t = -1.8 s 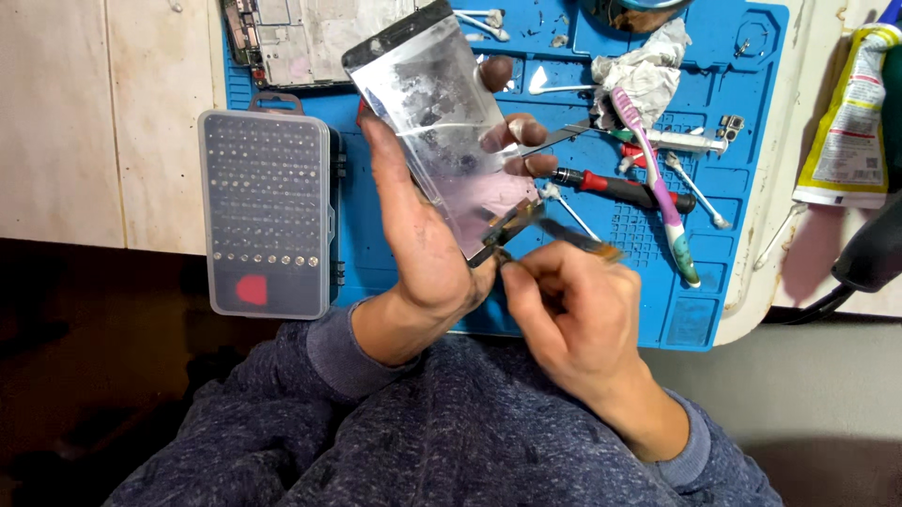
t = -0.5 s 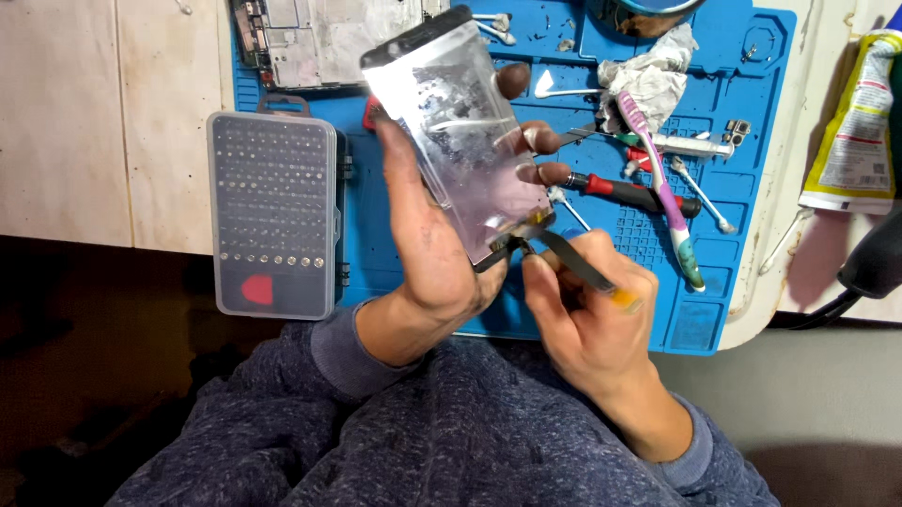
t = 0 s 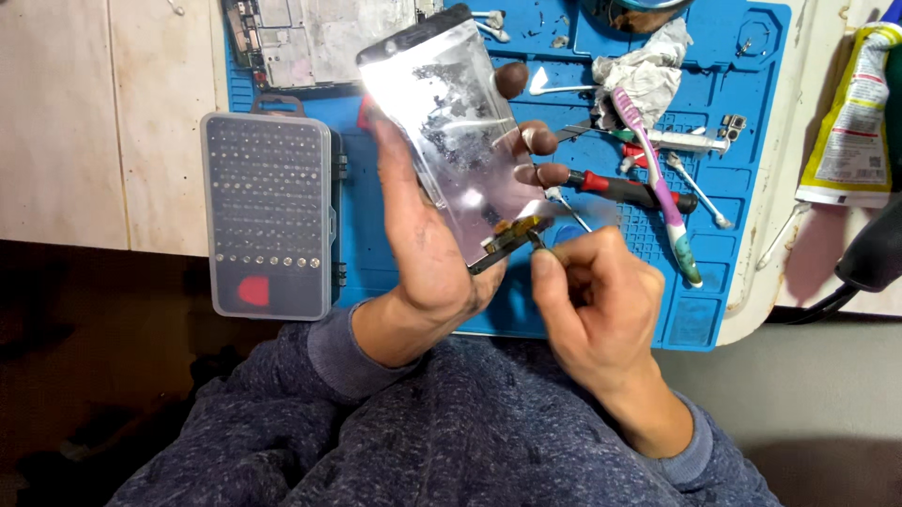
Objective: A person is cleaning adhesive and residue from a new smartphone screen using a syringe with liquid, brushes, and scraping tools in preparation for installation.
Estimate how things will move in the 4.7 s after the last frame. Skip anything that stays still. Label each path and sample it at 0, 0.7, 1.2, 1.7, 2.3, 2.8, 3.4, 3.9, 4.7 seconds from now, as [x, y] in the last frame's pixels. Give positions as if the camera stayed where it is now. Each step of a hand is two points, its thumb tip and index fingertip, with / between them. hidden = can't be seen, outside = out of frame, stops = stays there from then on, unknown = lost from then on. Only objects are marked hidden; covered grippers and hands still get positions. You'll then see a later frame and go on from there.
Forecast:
smartphone screen with flex cable: [454, 137] [458, 139] [470, 139] [472, 137] [488, 149] [495, 153] [499, 160] [512, 163] [497, 163]
pink toothbrush: [657, 183] [657, 183] [657, 183] [657, 183] [660, 192] [636, 258] [626, 265] [604, 276] [569, 263]
left hand: [366, 122]/[513, 88] [371, 115]/[502, 70] [394, 109]/[519, 68] [398, 103]/[517, 70] [408, 99]/[529, 63] [422, 100]/[539, 76] [430, 106]/[561, 102] [448, 109]/[584, 124] [429, 99]/[568, 121]
right hand: [546, 252]/[561, 272] [540, 245]/[563, 239] [654, 238]/[589, 236] [629, 227]/[629, 229] [661, 202]/[686, 196] [675, 252]/[644, 247] [627, 268]/[640, 258] [604, 277]/[617, 266] [580, 264]/[584, 251]

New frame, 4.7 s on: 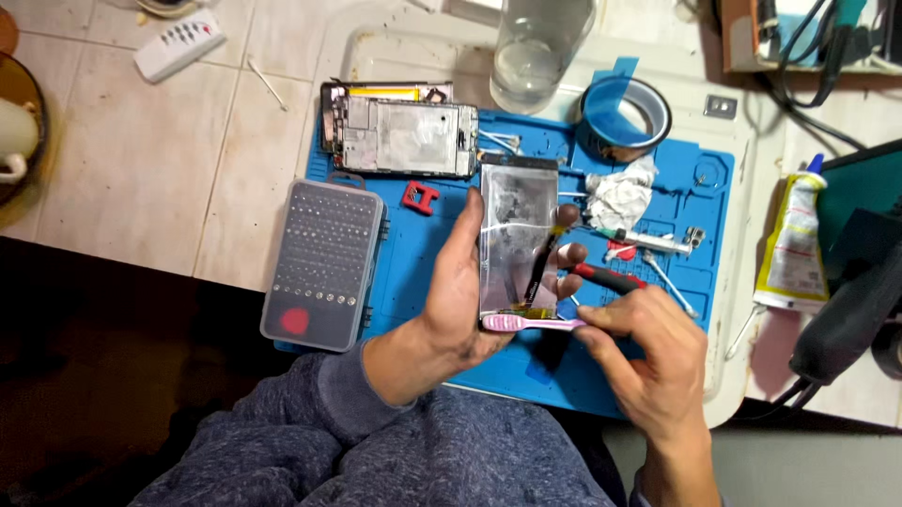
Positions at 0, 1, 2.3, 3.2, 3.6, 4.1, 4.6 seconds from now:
smartphone screen with flex cable: [519, 239] [516, 265] [520, 239] [513, 238] [517, 240] [502, 232] [509, 236]
pink toothbrush: [571, 325] [559, 343] [586, 332] [576, 331] [564, 334] [592, 340] [634, 347]
left hand: [473, 189]/[574, 215] [472, 204]/[570, 239] [480, 188]/[571, 195] [470, 188]/[562, 198] [470, 192]/[570, 211] [455, 187]/[560, 201] [457, 196]/[562, 196]
right hand: [580, 328]/[584, 318] [567, 349]/[574, 341] [595, 337]/[594, 332] [583, 332]/[588, 324] [572, 338]/[579, 326] [594, 342]/[602, 335] [643, 339]/[646, 337]

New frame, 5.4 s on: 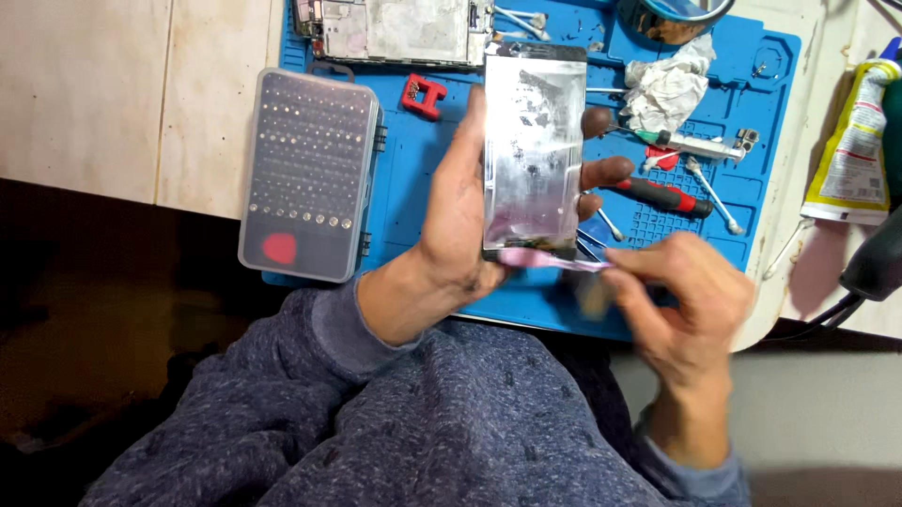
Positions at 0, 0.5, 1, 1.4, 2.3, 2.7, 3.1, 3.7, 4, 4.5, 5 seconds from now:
smartphone screen with flex cable: [533, 151] [531, 155] [519, 143] [559, 203] [550, 209] [561, 229] [557, 222] [545, 216] [556, 221] [548, 220] [541, 219]
pink toothbrush: [600, 266] [613, 265] [663, 257] [718, 197] [674, 174] [650, 178] [649, 177] [696, 185] [656, 176] [671, 177] [682, 184]
left hand: [478, 91]/[602, 112] [478, 98]/[580, 100] [454, 94]/[570, 84] [513, 150]/[618, 155] [517, 157]/[590, 123] [525, 175]/[610, 195] [521, 173]/[602, 168] [506, 174]/[594, 197] [515, 175]/[598, 213] [507, 175]/[593, 201] [499, 175]/[592, 195]
right hand: [609, 267]/[616, 260] [619, 263]/[619, 257] [683, 249]/[667, 265] [742, 197]/[745, 195] [682, 172]/[697, 181] [657, 177]/[675, 179] [659, 179]/[678, 180] [693, 180]/[709, 190] [663, 175]/[680, 178] [674, 176]/[695, 180] [677, 184]/[697, 188]

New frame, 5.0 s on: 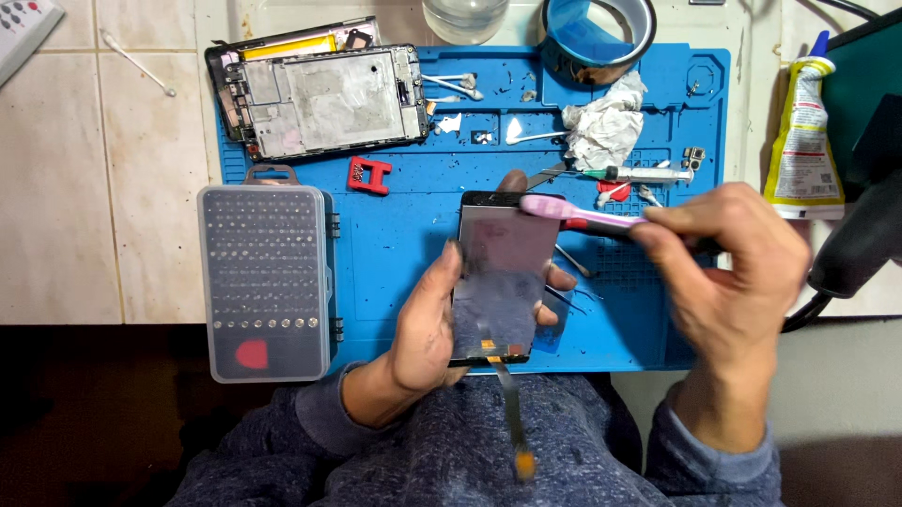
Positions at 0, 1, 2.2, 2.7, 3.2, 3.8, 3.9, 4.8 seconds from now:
smartphone screen with flex cable: [503, 279] [508, 284] [526, 291] stops
pink toothbrush: [634, 223] [650, 227] [640, 225] [661, 179] [621, 203] [600, 225] [606, 217] [632, 184]
left hand: [453, 246]/[550, 243] [458, 248]/[536, 228] [484, 260]/[566, 252] [476, 245]/[564, 243] [477, 244]/[565, 257] [478, 243]/[559, 239] [480, 242]/[560, 236] [484, 248]/[568, 266]
right hand: [629, 223]/[649, 225] [650, 222]/[674, 227] [648, 229]/[647, 218] [641, 202]/[644, 179] [629, 199]/[635, 211] [618, 209]/[624, 231] [615, 205]/[624, 229] [634, 201]/[624, 208]

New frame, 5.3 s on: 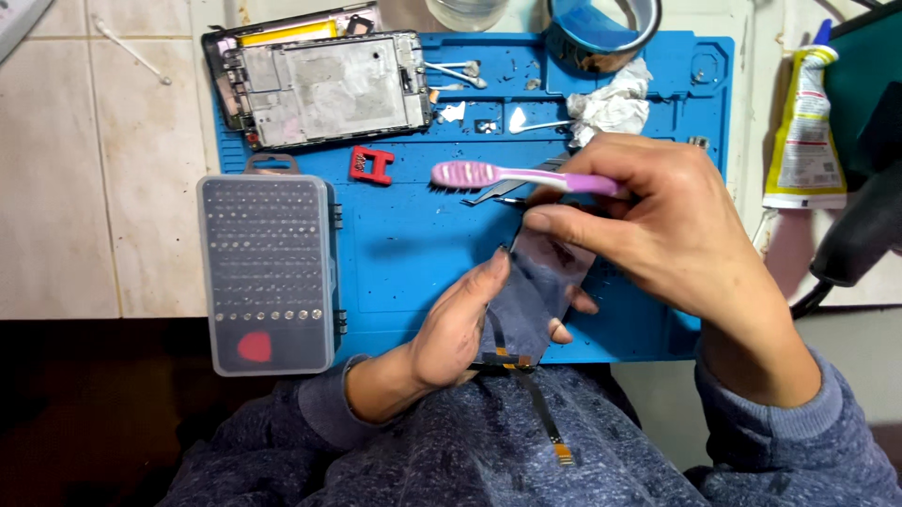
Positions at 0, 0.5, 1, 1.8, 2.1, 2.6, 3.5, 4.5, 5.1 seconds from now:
smartphone screen with flex cable: [533, 292] [532, 288] [531, 288] [532, 287] [526, 283] [435, 276] [500, 254] [502, 249] [495, 230]
pink toothbrush: [571, 182] [596, 158] [542, 198] [575, 185] [662, 161] [453, 184] stops
crumpled white tissue: [610, 104] [610, 104] [610, 104] [610, 104] [610, 104] [610, 104] [636, 196] [666, 192] [646, 174]
left hand: [500, 249]/[575, 268] [497, 244]/[573, 266] [501, 243]/[576, 276] [499, 240]/[578, 286] [486, 239]/[570, 259] [368, 258]/[474, 221] [440, 211]/[528, 168] [445, 205]/[547, 186] [441, 185]/[531, 170]
right hand: [528, 214]/[553, 206] [588, 175]/[571, 186] [544, 195]/[539, 201] [573, 184]/[568, 192] [604, 171]/[616, 210] [597, 187]/[595, 147] [650, 149]/[623, 145] [708, 158]/[634, 212] [670, 129]/[623, 139]

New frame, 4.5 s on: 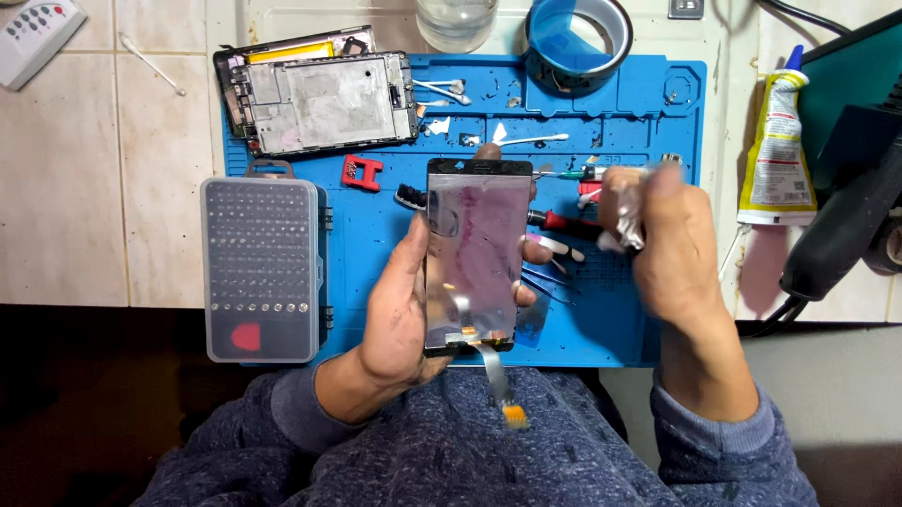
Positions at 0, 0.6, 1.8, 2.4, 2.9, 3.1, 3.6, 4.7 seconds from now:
crumpled white tissue: [624, 208] [603, 193] [553, 182] [548, 190] [495, 205] [515, 205] [524, 204] [525, 217]
left hand: [421, 214]/[519, 200] [423, 196]/[509, 184] [432, 209]/[513, 188] [443, 212]/[510, 182] [460, 225]/[501, 192] [456, 227]/[497, 195] [451, 228]/[491, 209] [454, 231]/[490, 221]
right hand: [661, 178]/[603, 227] [625, 151]/[590, 158] [565, 190]/[569, 168] [533, 195]/[548, 177] [481, 203]/[496, 187] [497, 205]/[514, 192] [525, 201]/[515, 184] [555, 205]/[517, 188]

